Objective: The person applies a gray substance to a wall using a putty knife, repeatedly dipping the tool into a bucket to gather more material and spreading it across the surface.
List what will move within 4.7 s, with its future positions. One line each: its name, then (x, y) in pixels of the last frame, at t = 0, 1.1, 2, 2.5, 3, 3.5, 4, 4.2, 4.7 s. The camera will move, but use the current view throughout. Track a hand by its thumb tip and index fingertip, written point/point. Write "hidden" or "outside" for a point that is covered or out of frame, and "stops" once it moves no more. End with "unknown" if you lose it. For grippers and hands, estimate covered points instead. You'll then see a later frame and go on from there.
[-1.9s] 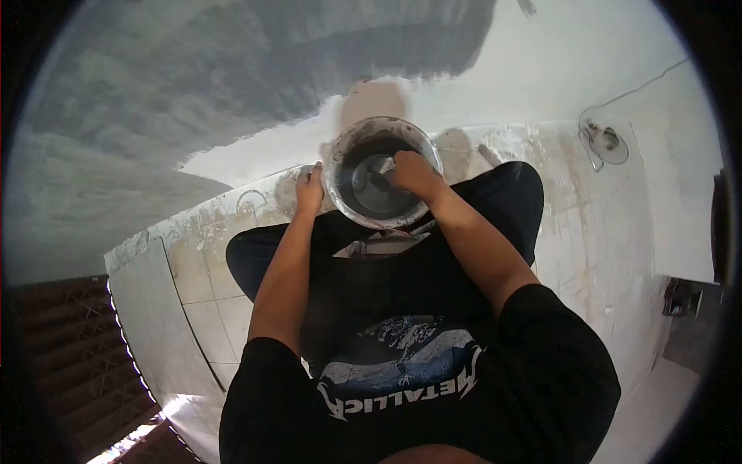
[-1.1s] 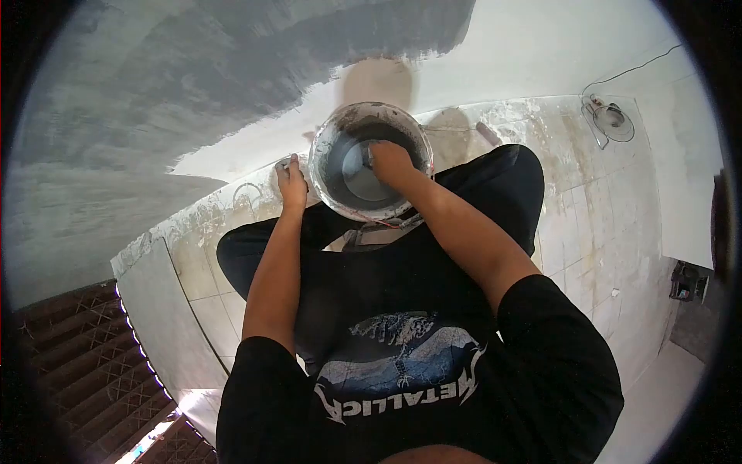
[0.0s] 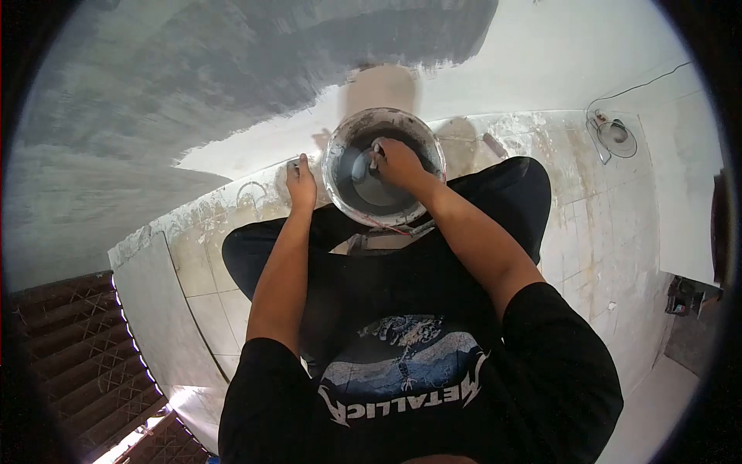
paint-stained flat brush: (376, 158) (377, 70) outside outside outside outside outside outside (319, 30)
right hand: (374, 154)/(379, 149) (418, 92)/(406, 98) outside outside (322, 30)/(322, 22) (330, 33)/(331, 25) outside (289, 8)/(299, 5) (327, 58)/(328, 48)

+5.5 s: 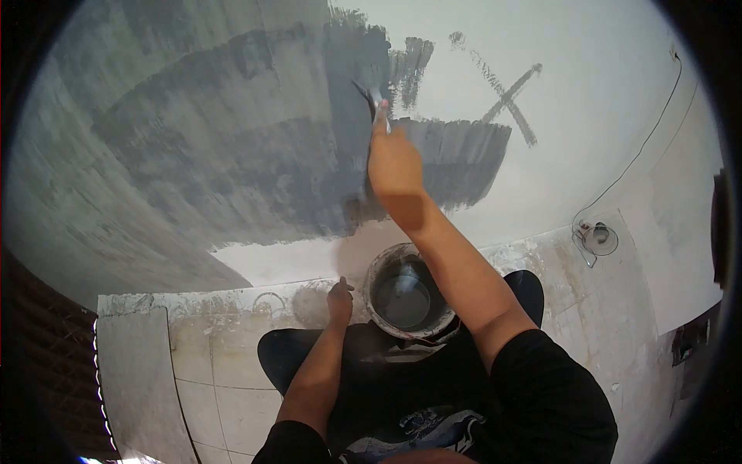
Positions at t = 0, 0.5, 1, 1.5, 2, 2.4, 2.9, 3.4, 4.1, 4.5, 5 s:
paint-stained flat brush: (378, 104) (390, 152) (400, 102) (394, 164) (413, 87) (404, 141) (401, 114) (426, 45) (399, 213) (395, 80) (361, 163)
right hand: (385, 147)/(390, 105) (400, 183)/(406, 139) (401, 147)/(413, 99) (401, 195)/(407, 159) (421, 118)/(420, 88) (405, 170)/(409, 144) (412, 128)/(411, 117) (436, 73)/(433, 41) (409, 220)/(408, 217) (409, 89)/(408, 71) (369, 181)/(370, 161)

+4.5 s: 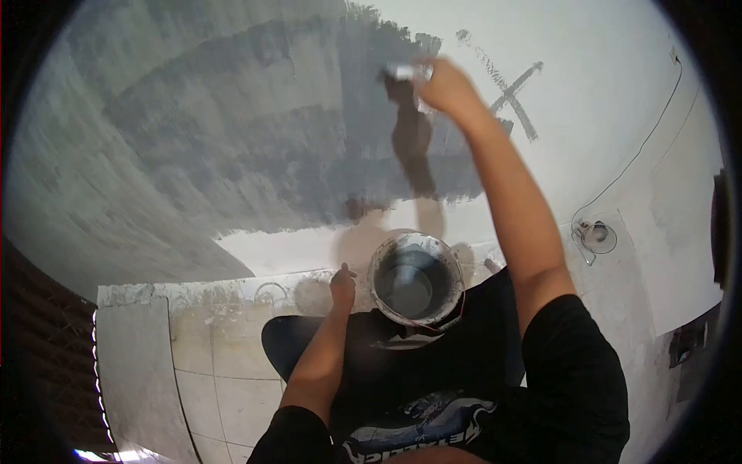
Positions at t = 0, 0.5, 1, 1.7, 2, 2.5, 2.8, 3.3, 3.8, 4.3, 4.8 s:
paint-stained flat brush: (406, 72) (370, 149) (423, 253) (418, 284) (416, 275) (412, 272) (408, 274) (407, 271) (406, 270) (410, 272) (402, 284)
left hand: (343, 265)/(354, 277) (339, 265)/(351, 277) (367, 273)/(366, 283) (378, 266)/(376, 274) (375, 268)/(373, 279) (386, 272)/(378, 284) (389, 276)/(383, 286) (386, 280)/(379, 286) (380, 284)/(363, 284) (374, 265)/(368, 285) (351, 267)/(353, 280)
right hand: (419, 80)/(418, 64) (378, 167)/(379, 149) (432, 258)/(432, 248) (422, 285)/(422, 282) (415, 276)/(422, 278) (417, 277)/(415, 274) (416, 283)/(411, 277) (421, 281)/(412, 274) (419, 280)/(413, 275) (421, 281)/(413, 275) (409, 286)/(407, 284)

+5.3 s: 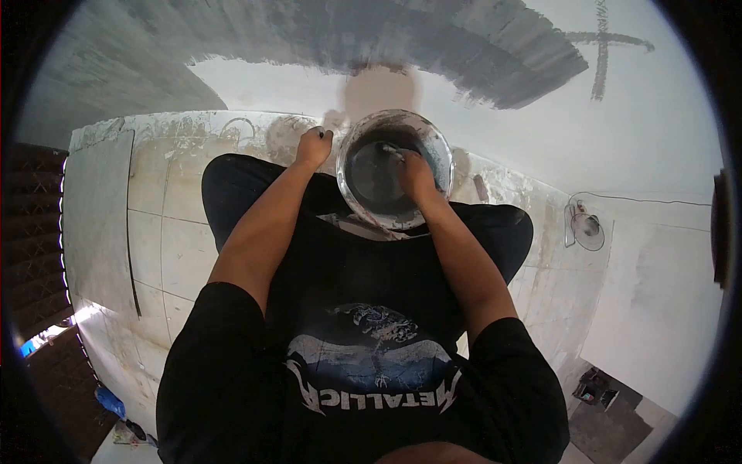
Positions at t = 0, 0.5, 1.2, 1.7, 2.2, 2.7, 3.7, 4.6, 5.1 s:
paint-stained flat brush: (394, 153) (434, 140) (479, 89) (543, 57) outside outside outside outside (514, 10)
left hand: (331, 132)/(325, 139) (325, 132)/(319, 139) (328, 137)/(317, 141) (330, 151)/(319, 150) (332, 128)/(324, 121) (329, 139)/(319, 140) (330, 138)/(324, 142) stops
right hand: (400, 158)/(401, 156) (477, 121)/(464, 129) (491, 133)/(478, 117) (526, 109)/(529, 81) (545, 1)/outside outside outside (510, 3)/(516, 5) (514, 28)/(514, 27)

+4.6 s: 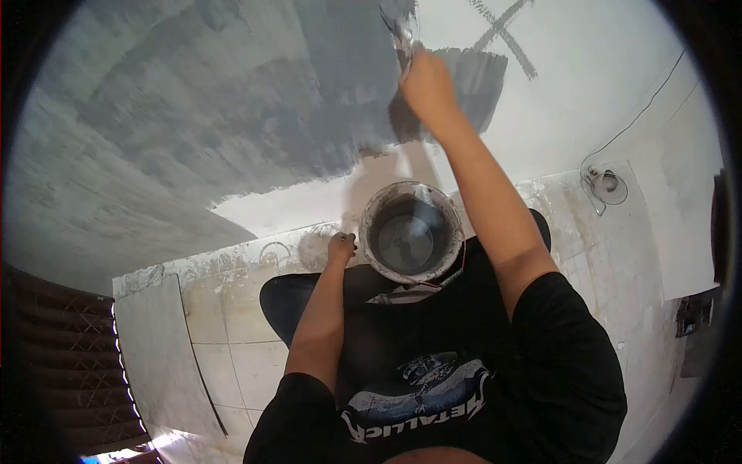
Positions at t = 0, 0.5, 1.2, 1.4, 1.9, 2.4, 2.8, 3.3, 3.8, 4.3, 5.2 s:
paint-stained flat brush: (402, 44) (417, 67) (414, 70) (413, 103) (412, 6) (423, 125) (415, 228) (410, 223) (400, 226) (408, 217) (408, 214)
left hand: (353, 234)/(352, 239) (352, 235)/(352, 237) (355, 226)/(353, 233) (356, 227)/(353, 234) (349, 233)/(343, 229) (343, 232)/(347, 232) (348, 222)/(354, 226) (362, 216)/(364, 220) (361, 213)/(362, 222) (354, 214)/(358, 225) (348, 211)/(358, 224)
right hand: (411, 65)/(416, 62) (424, 82)/(426, 80) (419, 99)/(423, 86) (419, 123)/(421, 114) (424, 29)/(426, 28) (439, 140)/(436, 137) (428, 236)/(423, 231) (422, 226)/(417, 221) (416, 227)/(412, 223) (417, 220)/(415, 215) (407, 212)/(410, 207)

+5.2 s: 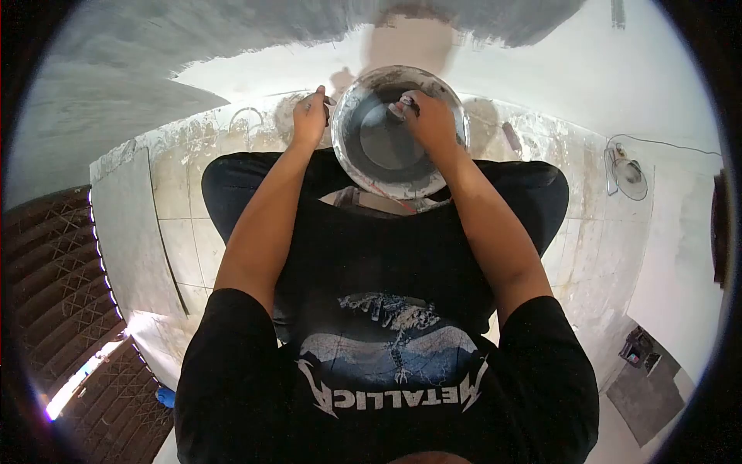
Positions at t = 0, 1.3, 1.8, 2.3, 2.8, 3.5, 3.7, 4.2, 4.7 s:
paint-stained flat brush: (401, 108) (396, 123) (385, 111) (384, 126) (392, 108) (459, 21) (466, 22) hidden hidden
left hand: (322, 88)/(333, 105) (322, 90)/(333, 107) (320, 88)/(332, 106) (319, 90)/(332, 105) (320, 88)/(331, 106) (314, 98)/(324, 109) (318, 100)/(328, 106) (315, 99)/(328, 107) (306, 99)/(315, 100)
right hand: (400, 105)/(406, 100) (398, 118)/(401, 113) (390, 112)/(390, 105) (390, 125)/(389, 119) (402, 102)/(402, 96) (485, 73)/(476, 59) (453, 81)/(446, 50) unknown

